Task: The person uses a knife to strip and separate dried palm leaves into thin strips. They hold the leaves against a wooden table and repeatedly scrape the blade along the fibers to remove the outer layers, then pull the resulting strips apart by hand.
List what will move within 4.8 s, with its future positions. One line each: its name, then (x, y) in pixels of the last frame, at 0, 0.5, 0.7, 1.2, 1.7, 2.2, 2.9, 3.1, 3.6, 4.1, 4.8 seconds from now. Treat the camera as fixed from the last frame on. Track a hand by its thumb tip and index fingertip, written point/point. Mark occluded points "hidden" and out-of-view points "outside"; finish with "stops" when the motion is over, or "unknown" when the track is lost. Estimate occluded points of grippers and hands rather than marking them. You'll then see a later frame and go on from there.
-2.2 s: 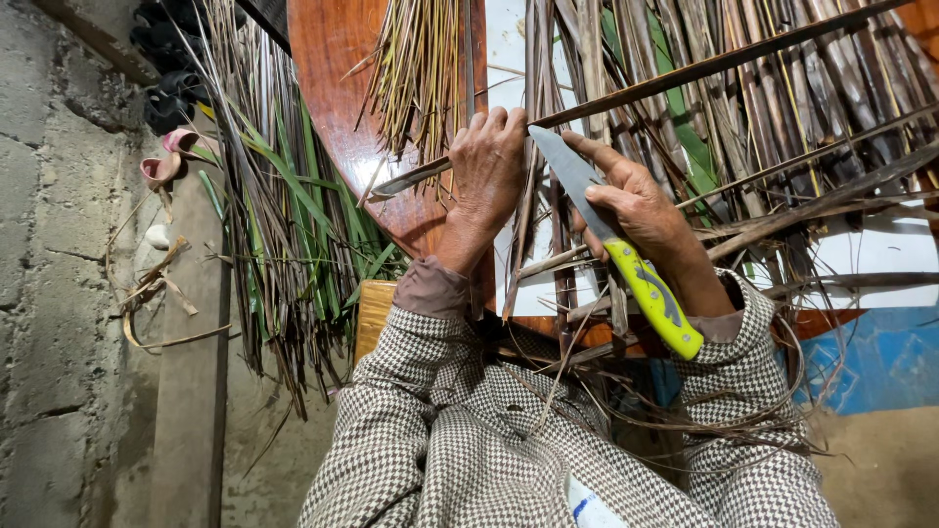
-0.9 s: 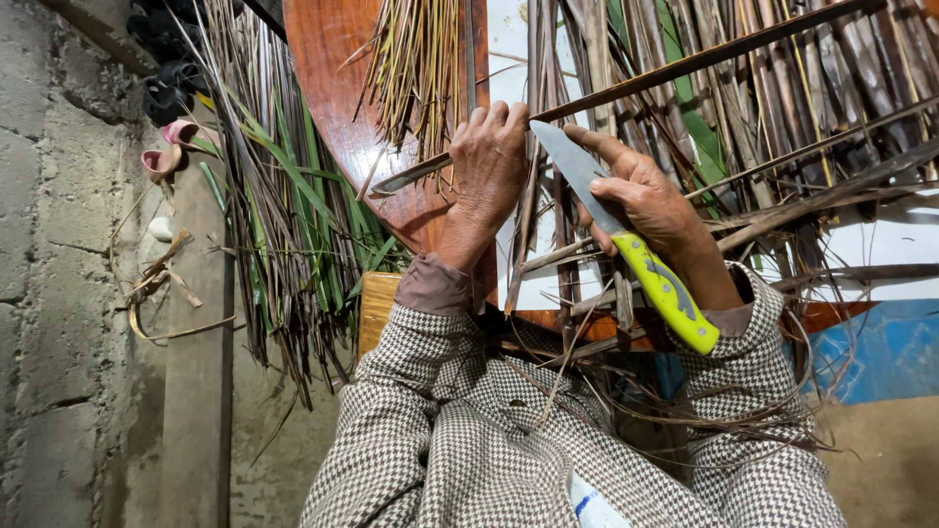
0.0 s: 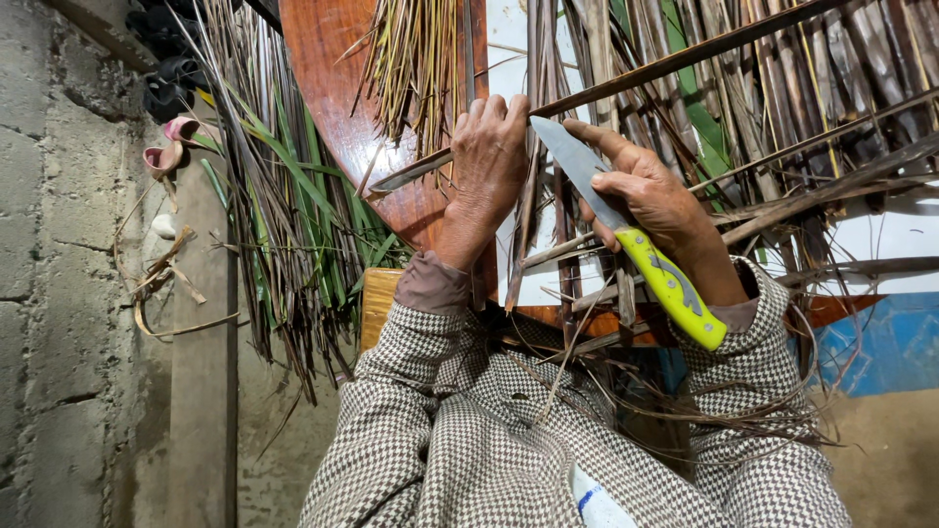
knife with lime-green handle: (625, 233) (622, 235) (623, 217) (631, 212) (666, 192) (630, 208) (673, 187) (660, 190) (634, 203) (657, 192) (655, 190)
long dried brown palm leaf: (625, 82) (606, 77) (618, 97) (626, 107) (574, 140) (542, 156) (482, 182) (490, 162) (537, 153) (488, 184) (508, 156)
left hand: (520, 124)/(519, 120) (519, 131)/(525, 122) (559, 156)/(563, 146) (529, 173)/(540, 171) (445, 208)/(439, 214) (557, 144)/(558, 144) (441, 195)/(440, 201) (460, 173)/(466, 166) (558, 137)/(565, 134) (518, 170)/(523, 163) (531, 154)/(543, 141)
right hand: (592, 184)/(563, 127) (587, 183)/(568, 133) (600, 161)/(596, 134) (605, 156)/(595, 142) (651, 129)/(643, 121) (610, 145)/(605, 134) (659, 126)/(651, 113) (649, 131)/(646, 118) (622, 139)/(615, 132) (645, 130)/(639, 119) (653, 129)/(656, 118)

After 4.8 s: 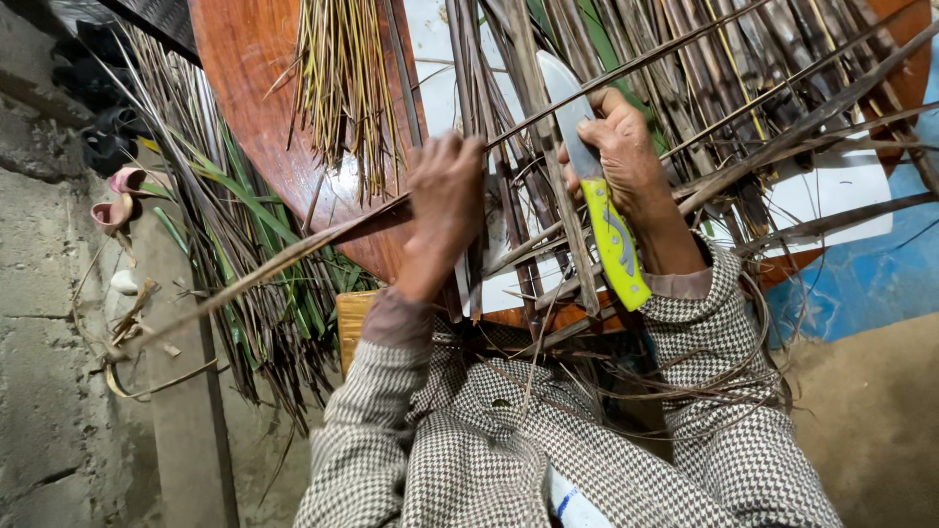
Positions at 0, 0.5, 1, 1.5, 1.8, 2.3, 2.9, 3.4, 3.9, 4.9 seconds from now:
knife with lime-green handle: (593, 180) (593, 189) (604, 180) (589, 192) (586, 196) (604, 185) (600, 184) (609, 182) (623, 168) (613, 185)
long dried brown palm leaf: (448, 167) (446, 193) (428, 197) (462, 188) (452, 198) (446, 206) (484, 199) (464, 214) (458, 191) (472, 153)
left hand: (471, 161)/(481, 147) (504, 146)/(520, 142) (441, 198)/(436, 196) (515, 141)/(521, 131) (504, 149)/(517, 145) (444, 207)/(451, 207) (547, 174)/(520, 162) (460, 216)/(455, 232) (435, 208)/(437, 219) (482, 143)/(485, 161)
right hand: (581, 123)/(582, 112) (567, 133)/(563, 116) (585, 121)/(584, 105) (566, 132)/(562, 124) (556, 143)/(550, 127) (578, 131)/(577, 119) (580, 126)/(579, 113) (583, 129)/(582, 118) (610, 110)/(604, 95) (568, 133)/(541, 109)

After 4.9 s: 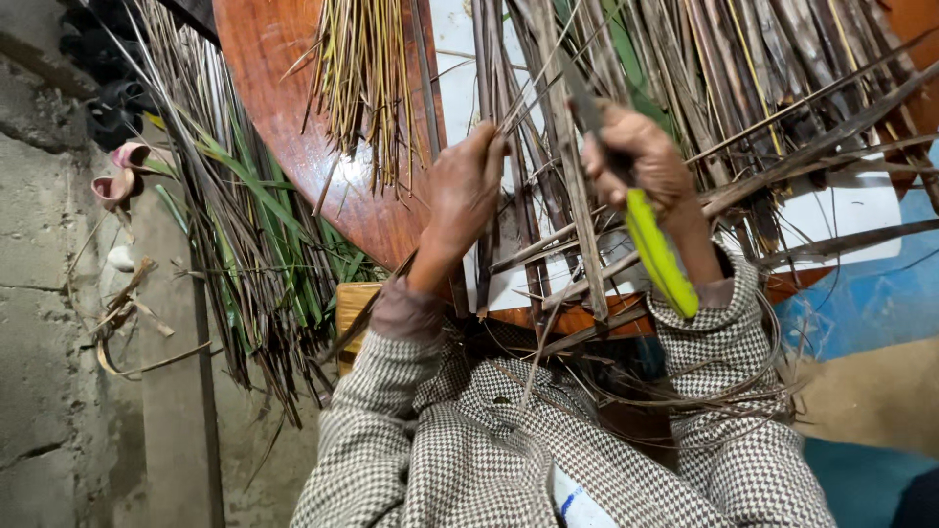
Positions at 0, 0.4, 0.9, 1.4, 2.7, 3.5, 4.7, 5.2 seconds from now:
knife with lime-green handle: (632, 188) (607, 204) (665, 174) (606, 207) (613, 208) (632, 189) (615, 204) (646, 177)
long dried brown palm leaf: (491, 147) (528, 143) (527, 144) (528, 138) (488, 178) (517, 153) (588, 116) (604, 107)
left hand: (501, 138)/(503, 156) (541, 130)/(546, 140) (517, 155)/(507, 169) (540, 132)/(545, 114) (537, 137)/(537, 137) (532, 163)/(529, 157) (525, 151)/(519, 158) (501, 157)/(490, 161)
right hand: (591, 133)/(565, 107) (573, 152)/(548, 108) (647, 104)/(635, 46) (569, 155)/(551, 133) (571, 152)/(548, 125) (611, 134)/(593, 101) (582, 150)/(563, 137) (638, 119)/(623, 107)

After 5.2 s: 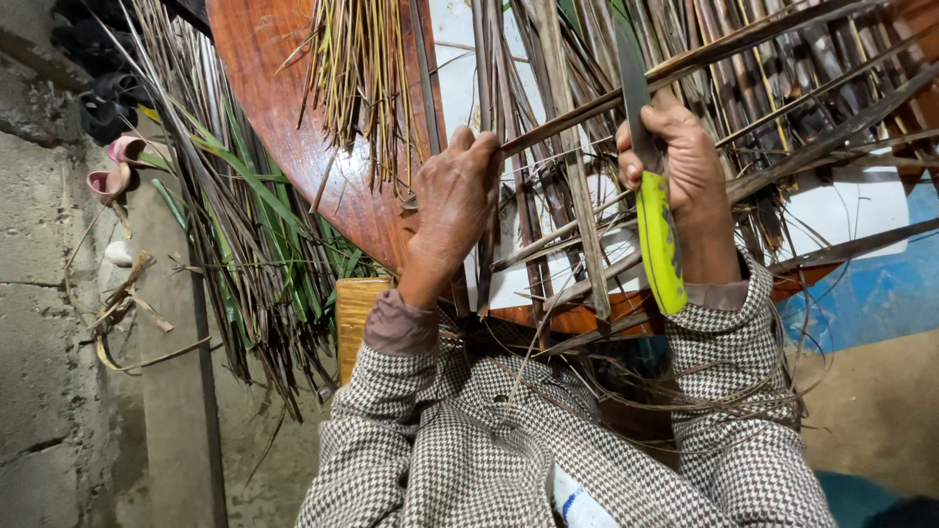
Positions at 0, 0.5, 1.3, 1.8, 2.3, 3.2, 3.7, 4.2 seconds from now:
knife with lime-green handle: (651, 173) (623, 201) (716, 197) (674, 168) (649, 145) (652, 153) (683, 140) (687, 139)
long dried brown palm leaf: (609, 101) (615, 88) (594, 81) (605, 86) (588, 82) (615, 86) (620, 100) (632, 94)
left hand: (503, 153)/(491, 157) (511, 201)/(519, 190) (504, 182)/(543, 112) (516, 184)/(557, 114) (534, 155)/(540, 156) (551, 158)/(547, 173) (529, 207)/(519, 173) (523, 192)/(519, 177)
right hand: (643, 114)/(628, 100) (600, 143)/(585, 126) (699, 123)/(723, 52) (647, 89)/(688, 30) (596, 125)/(620, 65) (570, 128)/(616, 127) (610, 101)/(652, 103) (611, 104)/(659, 101)

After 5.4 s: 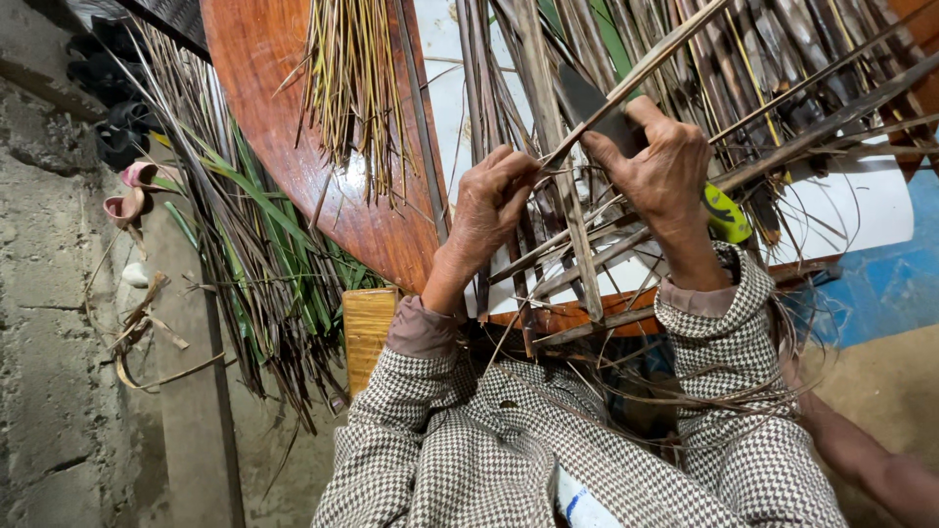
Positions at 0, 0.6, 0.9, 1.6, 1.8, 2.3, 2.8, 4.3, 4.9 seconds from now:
knife with lime-green handle: (656, 155) (646, 160) (646, 156) (646, 158) (651, 155) (657, 159) (647, 169) (642, 168) (637, 165)
left hand: (536, 179)/(541, 172) (528, 165)/(545, 176) (555, 118)/(580, 115) (617, 101)/(619, 115) (618, 94)/(612, 108) (629, 88)/(622, 109) (617, 91)/(609, 109) (620, 106)/(631, 123) (618, 113)/(626, 120)
right hand: (585, 135)/(621, 134) (581, 148)/(610, 139) (594, 126)/(606, 137) (603, 123)/(625, 144) (608, 122)/(639, 147) (607, 120)/(640, 147) (593, 128)/(624, 156) (589, 143)/(622, 160) (555, 169)/(609, 132)

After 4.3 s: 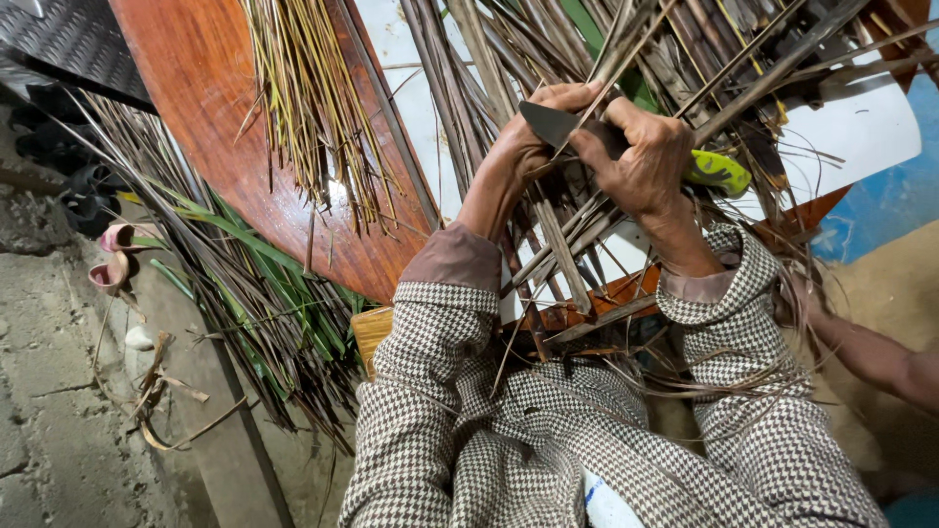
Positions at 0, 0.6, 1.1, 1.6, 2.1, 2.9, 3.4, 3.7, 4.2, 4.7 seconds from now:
knife with lime-green handle: (634, 148) (629, 149) (632, 144) (645, 133) (649, 135) (712, 170) (708, 136) (711, 111) (727, 154) (708, 174)
long dried brown palm leaf: (612, 70) (610, 75) (604, 52) (628, 34) (634, 25) (589, 37) (596, 53) (597, 38) (593, 48) (600, 34)
left hand: (596, 85)/(610, 99) (594, 91)/(603, 95) (596, 81)/(593, 100) (577, 114)/(575, 118) (574, 115)/(570, 114) (573, 87)/(572, 100) (582, 96)/(568, 74) (606, 98)/(579, 80) (522, 55)/(522, 62) (503, 53)/(510, 68)
right hand: (574, 134)/(610, 142) (545, 169)/(592, 119) (542, 156)/(602, 129) (559, 142)/(612, 109) (560, 142)/(614, 112) (630, 144)/(670, 128) (622, 105)/(663, 91) (619, 81)/(666, 74) (641, 119)/(665, 116) (642, 174)/(637, 148)

